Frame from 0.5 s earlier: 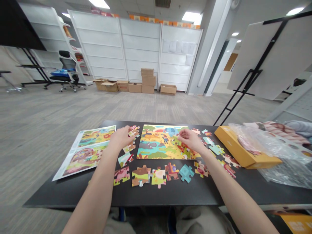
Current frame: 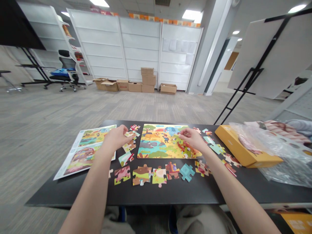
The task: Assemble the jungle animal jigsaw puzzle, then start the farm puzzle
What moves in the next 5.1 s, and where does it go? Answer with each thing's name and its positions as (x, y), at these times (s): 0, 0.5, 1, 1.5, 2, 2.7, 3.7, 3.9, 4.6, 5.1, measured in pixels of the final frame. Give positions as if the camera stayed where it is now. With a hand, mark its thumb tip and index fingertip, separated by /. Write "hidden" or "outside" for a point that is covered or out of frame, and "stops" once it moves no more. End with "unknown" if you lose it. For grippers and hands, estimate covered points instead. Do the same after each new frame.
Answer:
lime green puzzle piece: (177, 139) (179, 139) (178, 140) (152, 152) (119, 143) (107, 168) hidden hidden hidden (103, 175)
brown and cream puzzle piece: (131, 136) (110, 156) stops
pale blue corner piece with red roof: (126, 159) (126, 159) (126, 159) (126, 159) (126, 159) (126, 159) (126, 159) (130, 159) (129, 158) (133, 157)
left hand: (133, 136)/(126, 133) (110, 159)/(108, 153) (119, 153)/(121, 147) (148, 150)/(151, 141) (115, 141)/(119, 141) (104, 162)/(106, 163) (125, 166)/(125, 157) (125, 163)/(127, 155) (125, 163)/(127, 156) (130, 151)/(131, 152)
right hand: (178, 136)/(181, 136) (177, 137)/(181, 136) (177, 137)/(178, 137) (151, 145)/(155, 142) (156, 138)/(160, 141) (164, 132)/(166, 135) (162, 135)/(164, 138) (162, 135)/(164, 138) (162, 136)/(163, 138) (157, 140)/(159, 144)

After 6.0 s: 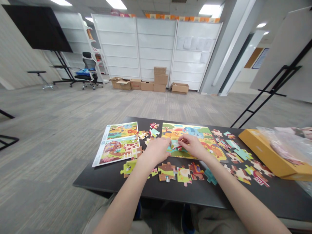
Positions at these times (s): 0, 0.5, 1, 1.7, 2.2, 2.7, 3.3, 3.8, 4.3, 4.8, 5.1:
pale blue corner piece with red roof: (176, 146) (174, 145) (167, 135) (167, 126) stops
left hand: (170, 153)/(169, 146) (166, 154)/(166, 149) (163, 151)/(164, 152) (163, 152)/(165, 151) (163, 150)/(164, 150) (166, 153)/(165, 149) (141, 134)/(143, 133) (151, 133)/(150, 132) (154, 136)/(152, 128) (155, 137)/(152, 129) (154, 138)/(152, 128)
right hand: (178, 142)/(179, 143) (177, 148)/(175, 146) (169, 138)/(169, 137) (168, 127)/(166, 126) (168, 127)/(166, 126) (168, 126)/(166, 125) (168, 126)/(166, 124) (171, 116)/(169, 117) (171, 115)/(170, 117) (170, 117)/(169, 119) (167, 120)/(165, 122)

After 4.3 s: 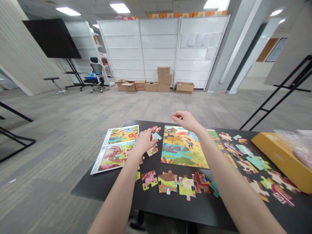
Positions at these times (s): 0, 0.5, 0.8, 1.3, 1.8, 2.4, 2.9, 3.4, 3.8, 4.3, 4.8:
light blue piece with red tip: (156, 136) (156, 137) (155, 138) (158, 134) (185, 127) (184, 129) (183, 130) stops
left hand: (156, 140)/(153, 132) (156, 142)/(153, 133) (155, 143)/(153, 132) (155, 134)/(155, 133) (148, 138)/(151, 135) (147, 137)/(148, 135) (134, 137)/(135, 136) (137, 139)/(140, 134) (137, 144)/(141, 138) (134, 139)/(137, 134) (139, 134)/(137, 130)
right hand: (173, 118)/(172, 120) (172, 120)/(171, 122) (169, 124)/(167, 126) (163, 130)/(162, 129) (182, 129)/(181, 128) (185, 132)/(184, 128) (186, 132)/(186, 129) stops

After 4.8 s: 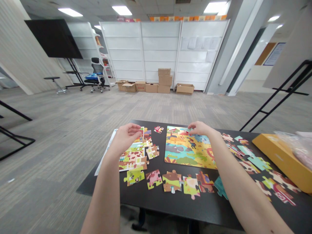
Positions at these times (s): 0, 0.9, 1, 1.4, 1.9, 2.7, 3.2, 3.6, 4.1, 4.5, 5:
purple and brown puzzle piece: (147, 135) (161, 144) (162, 143) (166, 140) (172, 138) (172, 139) (172, 142) stops
red barn window puzzle piece: (158, 129) (158, 129) (158, 129) (158, 129) (158, 129) (158, 129) (158, 129) (157, 129) (158, 131) (171, 133) (174, 134)
left hand: (144, 133)/(141, 130) (158, 142)/(158, 139) (158, 141)/(158, 138) (163, 140)/(164, 137) (168, 149)/(168, 147) (167, 149)/(169, 145) (167, 150)/(169, 145) (166, 149)/(167, 146) (167, 148)/(167, 144) (170, 151)/(170, 145) (170, 151)/(170, 146)
right hand: (190, 134)/(188, 129) (187, 130)/(187, 128) (183, 129)/(183, 129) (169, 142)/(170, 137) (176, 139)/(178, 136) (176, 148)/(175, 140) (170, 141)/(172, 139) (159, 132)/(157, 128) (157, 133)/(155, 129) (172, 130)/(170, 128) (179, 134)/(177, 133)

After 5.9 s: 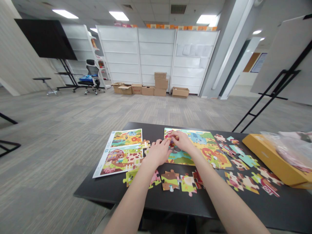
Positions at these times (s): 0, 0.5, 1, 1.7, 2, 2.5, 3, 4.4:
left hand: (171, 150)/(171, 142) (169, 148)/(170, 144) (167, 146)/(170, 142) (167, 145)/(170, 142) (167, 145)/(169, 142) (167, 145)/(169, 142) (167, 145)/(169, 143) (168, 142)/(169, 142)
right hand: (173, 137)/(169, 137) (171, 138)/(170, 139) (169, 132)/(168, 131) (171, 130)/(169, 129) (172, 133)/(169, 132) (170, 133)/(168, 134) (171, 133)/(168, 134) (212, 143)/(213, 146)

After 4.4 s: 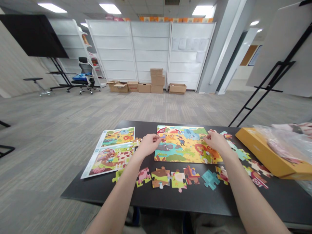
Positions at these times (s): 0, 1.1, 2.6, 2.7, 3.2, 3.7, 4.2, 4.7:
red-brown piece with blue patch: (192, 175) (191, 175) (178, 136) (175, 136) (170, 138) stops
left hand: (160, 140)/(162, 139) (190, 188)/(187, 175) (164, 148)/(163, 143) (164, 148)/(164, 143) (163, 148)/(162, 144) (164, 148)/(162, 143) (165, 148)/(165, 140) (165, 147)/(165, 140)
right hand: (205, 138)/(207, 142) (207, 131)/(206, 132) (178, 135)/(177, 132) (176, 134)/(175, 131) (171, 135)/(169, 134) (171, 137)/(169, 136) (170, 141)/(169, 138) (171, 141)/(169, 137)

